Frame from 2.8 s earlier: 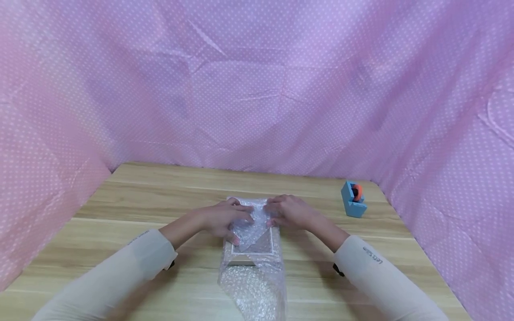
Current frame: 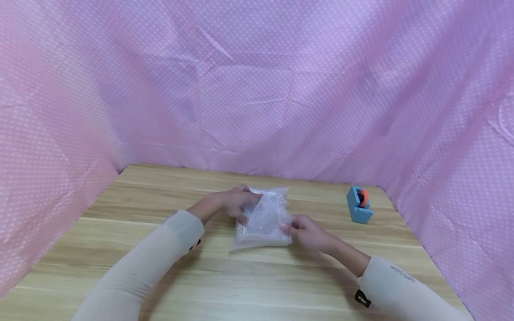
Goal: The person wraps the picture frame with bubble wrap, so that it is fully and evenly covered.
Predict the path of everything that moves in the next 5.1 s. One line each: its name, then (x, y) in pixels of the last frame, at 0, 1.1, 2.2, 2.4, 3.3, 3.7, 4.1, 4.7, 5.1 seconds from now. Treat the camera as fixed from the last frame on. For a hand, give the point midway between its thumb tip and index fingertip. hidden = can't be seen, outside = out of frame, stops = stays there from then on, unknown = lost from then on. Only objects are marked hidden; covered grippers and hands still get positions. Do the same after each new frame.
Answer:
left hand: (253, 214) (256, 219) (259, 226) (260, 226) (256, 230) (254, 233) (256, 230) (256, 231) (259, 234)
right hand: (279, 233) (282, 226) (279, 215) (274, 209) stops

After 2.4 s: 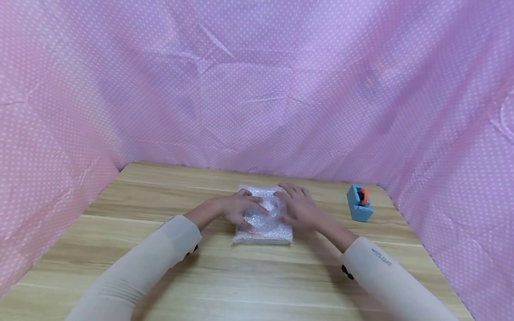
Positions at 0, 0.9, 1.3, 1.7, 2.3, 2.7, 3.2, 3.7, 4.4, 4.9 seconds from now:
right hand: (274, 207) (271, 210) (271, 209) (271, 209) (272, 210) (272, 211) (272, 211) (276, 207) (324, 197) (364, 198)

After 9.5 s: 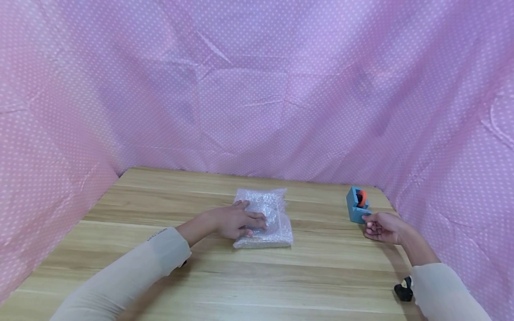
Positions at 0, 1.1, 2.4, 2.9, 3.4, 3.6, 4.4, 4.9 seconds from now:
strip of clear tape: (365, 213) (364, 214) (300, 208) (280, 207) (270, 205) (266, 205) (261, 205) (259, 207)
right hand: (365, 224) (362, 223) (302, 213) (283, 210) (273, 208) (269, 207) stops

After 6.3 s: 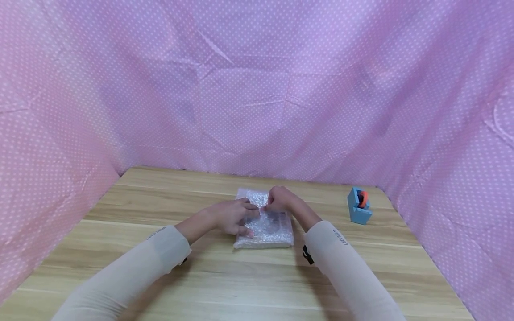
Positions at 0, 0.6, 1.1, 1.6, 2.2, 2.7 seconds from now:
right hand: (265, 212) (269, 210) (273, 207) stops

